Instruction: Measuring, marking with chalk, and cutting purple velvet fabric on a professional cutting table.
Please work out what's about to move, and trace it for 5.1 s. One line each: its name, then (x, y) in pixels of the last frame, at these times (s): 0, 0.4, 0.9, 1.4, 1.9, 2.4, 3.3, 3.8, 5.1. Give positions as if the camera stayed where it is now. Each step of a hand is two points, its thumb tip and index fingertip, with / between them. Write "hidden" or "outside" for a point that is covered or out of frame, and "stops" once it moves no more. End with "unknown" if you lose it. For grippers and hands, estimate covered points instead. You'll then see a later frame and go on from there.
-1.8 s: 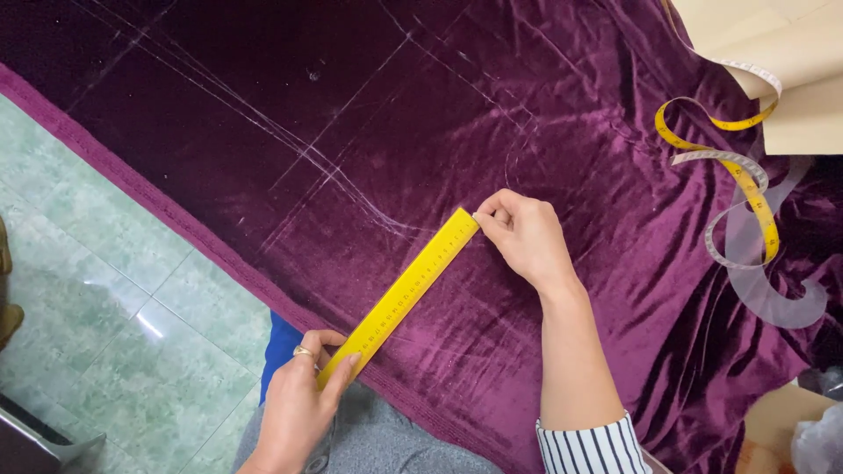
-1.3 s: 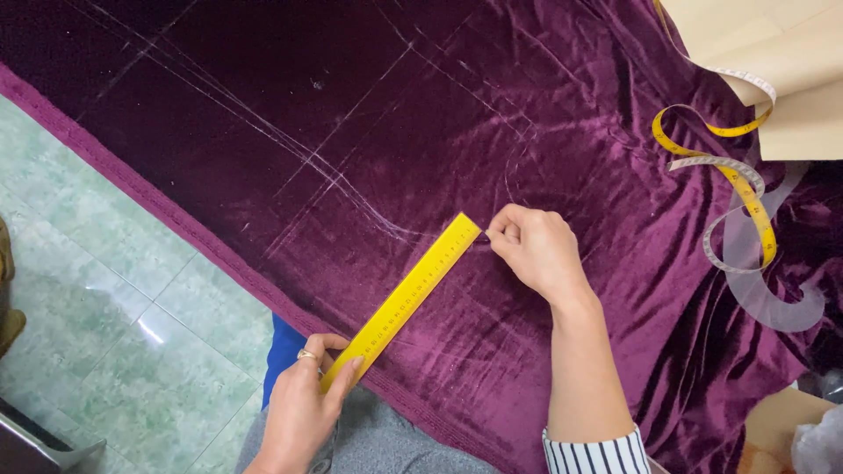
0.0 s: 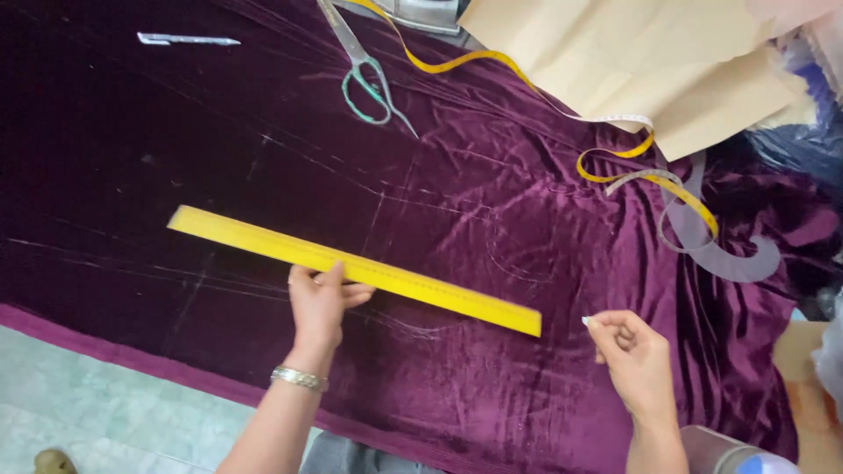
long yellow ruler: (356, 270) (382, 281) (36, 215) (133, 358) (145, 346) (153, 343) (164, 341) (35, 316) (361, 284)
small white tailor's chalk: (586, 320) (577, 313) (477, 251) (258, 202) (212, 201) (216, 203) (223, 208) (265, 257) (528, 339)
left hand: (341, 263)/(326, 266) (341, 266)/(333, 265) (14, 218)/(44, 209) (136, 349)/(135, 332) (143, 345)/(143, 327) (151, 343)/(153, 326) (156, 341)/(160, 324) (21, 317)/(23, 312) (199, 231)/(196, 229)
right hand: (587, 322)/(590, 326) (579, 314)/(584, 314) (480, 252)/(484, 253) (260, 202)/(264, 205) (214, 200)/(218, 205) (219, 201)/(223, 207) (230, 208)/(228, 214) (267, 256)/(269, 262) (530, 344)/(539, 340)

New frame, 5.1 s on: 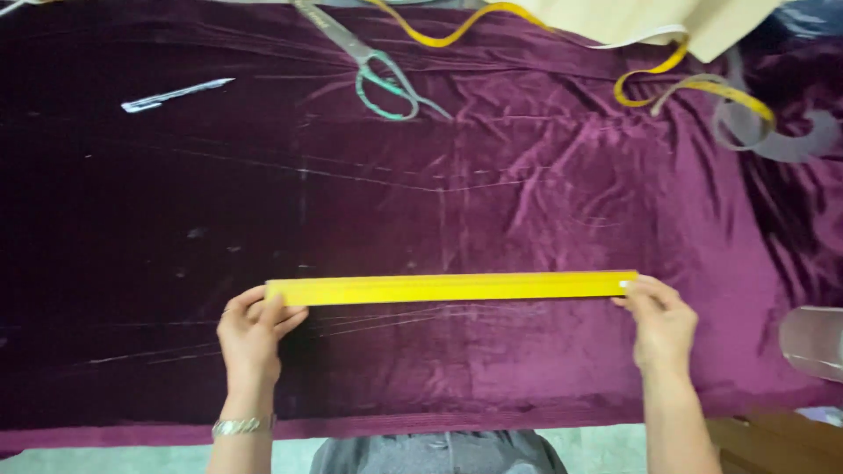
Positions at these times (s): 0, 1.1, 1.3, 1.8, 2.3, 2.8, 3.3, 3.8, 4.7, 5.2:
small white tailor's chalk: (624, 283) (629, 280) (630, 280) (634, 281) (634, 281) (633, 282) (485, 245) (301, 264) hidden hidden
left hand: (278, 293)/(270, 291) (274, 284)/(273, 286) (274, 286)/(274, 287) (277, 285)/(272, 289) (278, 283)/(272, 287) (283, 286)/(279, 288) (315, 304)/(314, 286) (351, 315)/(341, 282) (357, 313)/(358, 280) (354, 309)/(359, 279)
right hand: (629, 287)/(635, 280) (633, 280)/(635, 281) (635, 280)/(636, 282) (639, 282)/(637, 282) (637, 280)/(637, 281) (636, 282)/(636, 282) (490, 249)/(491, 240) (306, 264)/(309, 261) (396, 262)/(396, 261) (476, 252)/(475, 251)

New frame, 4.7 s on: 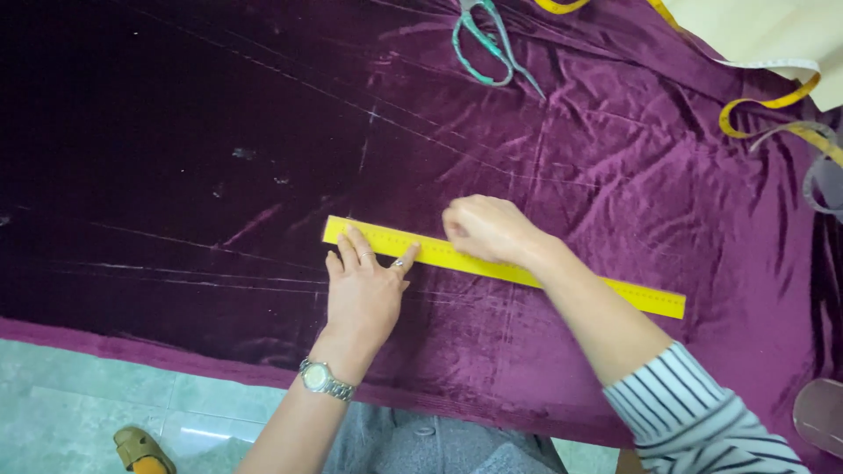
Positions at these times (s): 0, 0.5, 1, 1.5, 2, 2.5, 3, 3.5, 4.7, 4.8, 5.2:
long yellow ruler: (503, 269) (506, 267) (502, 275) (505, 277) (503, 277) (497, 275) (494, 273) (520, 281) (19, 283) outside outside
small white tailor's chalk: hidden hidden hidden hidden hidden hidden hidden (684, 327) (339, 359) (330, 337) (269, 289)
left hand: (407, 284)/(414, 250) (405, 280)/(416, 249) (511, 325)/(526, 287) (521, 330)/(536, 288) (545, 312)/(547, 292) (592, 321)/(601, 309) (579, 326)/(599, 299) (358, 241)/(345, 237) outside/(14, 274) outside outside
right hand: (460, 242)/(459, 241) (546, 253)/(544, 252) (488, 255)/(492, 254) (563, 275)/(568, 274) (658, 290)/(656, 288) (597, 286)/(603, 283) (731, 313)/(729, 315) (685, 331)/(687, 326) (339, 362)/(343, 364) (334, 341)/(338, 341) (261, 295)/(270, 277)

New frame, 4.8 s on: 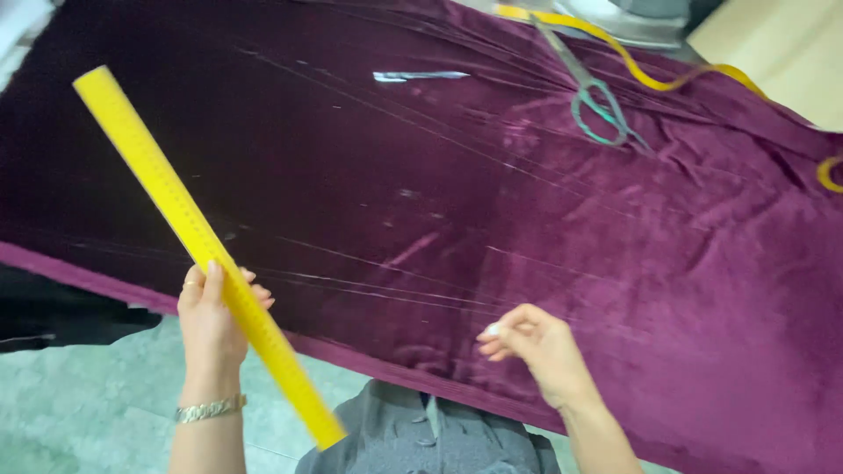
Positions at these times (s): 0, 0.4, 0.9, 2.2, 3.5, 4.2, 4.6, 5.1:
long yellow ruler: (215, 262) (149, 316) (279, 224) (139, 293) (123, 295) (132, 289) stops
small white tailor's chalk: (493, 329) (435, 289) (547, 244) (252, 168) (197, 146) (206, 155) stops
left hand: (216, 258)/(227, 257) (145, 305)/(151, 294) (266, 216)/(270, 217) (168, 276)/(181, 284) (162, 248)/(159, 230) stops
right hand: (496, 333)/(500, 333) (432, 292)/(433, 280) (546, 255)/(554, 244) (258, 173)/(259, 171) (197, 148)/(197, 147) (207, 154)/(210, 154) stops

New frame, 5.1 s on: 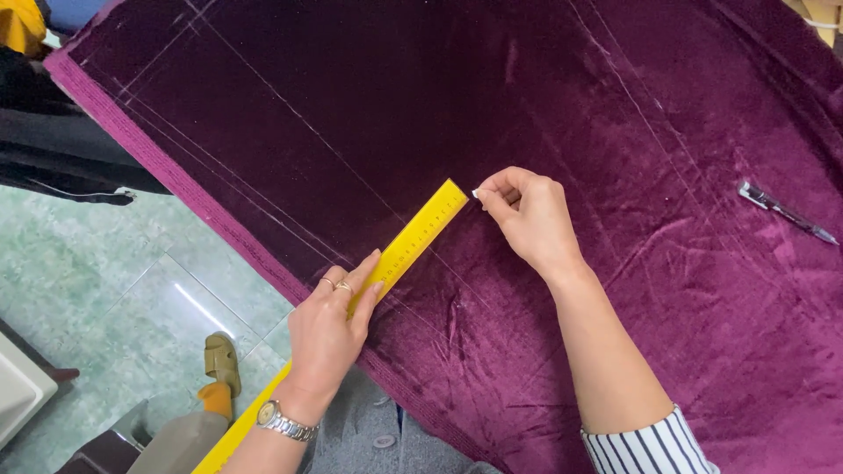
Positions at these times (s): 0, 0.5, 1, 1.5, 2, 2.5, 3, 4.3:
long yellow ruler: (329, 328) (329, 329) (329, 329) (299, 250) (394, 242) (546, 320) (592, 359) (588, 337)
small white tailor's chalk: (476, 192) (474, 193) (466, 196) (539, 289) (582, 409) (690, 460) outside outside
left hand: (376, 288)/(378, 258) (377, 290)/(371, 255) (376, 289)/(371, 253) (309, 205)/(298, 171) (282, 161)/(278, 181) (403, 195)/(387, 166) (435, 215)/(434, 215) (453, 200)/(446, 199)
right hand: (485, 195)/(480, 197) (481, 192)/(478, 202) (482, 200)/(473, 205) (545, 293)/(535, 287) (581, 409)/(584, 418) (688, 468)/(686, 470) outside outside

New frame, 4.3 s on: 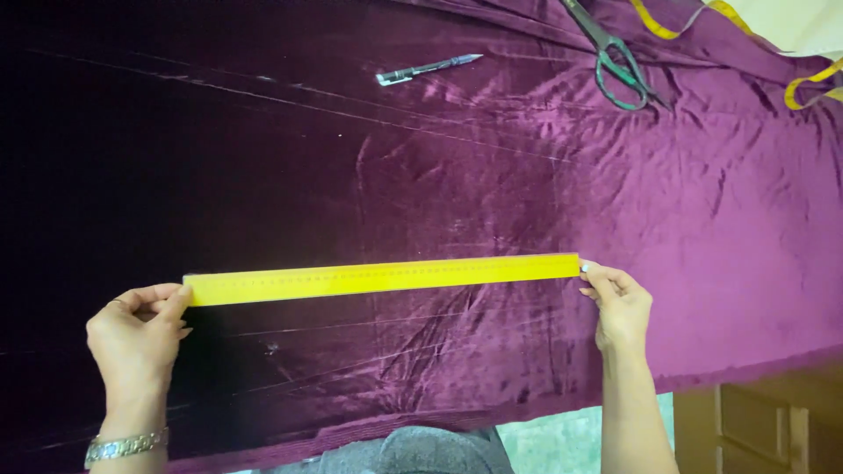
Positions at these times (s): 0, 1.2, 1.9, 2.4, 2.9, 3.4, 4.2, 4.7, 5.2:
long yellow ruler: (389, 276) (387, 281) (408, 278) (397, 279) (396, 277) (401, 271) stops
small white tailor's chalk: (585, 269) (583, 272) (258, 263) (197, 271) hidden hidden hidden (546, 248) (501, 254)
left hand: (189, 288)/(183, 292) (186, 289)/(179, 295) (231, 310)/(231, 306) (296, 336)/(281, 293) (306, 341)/(294, 293) (308, 330)/(302, 282) (431, 331)/(425, 277) (436, 324)/(431, 274) (471, 334)/(464, 283)
right hand: (587, 269)/(587, 270) (586, 273)/(585, 273) (266, 265)/(260, 258) (206, 267)/(208, 267) (254, 266)/(252, 264) (456, 248)/(455, 247) (430, 254)/(432, 253) (556, 246)/(557, 248) (513, 253)/(513, 252)

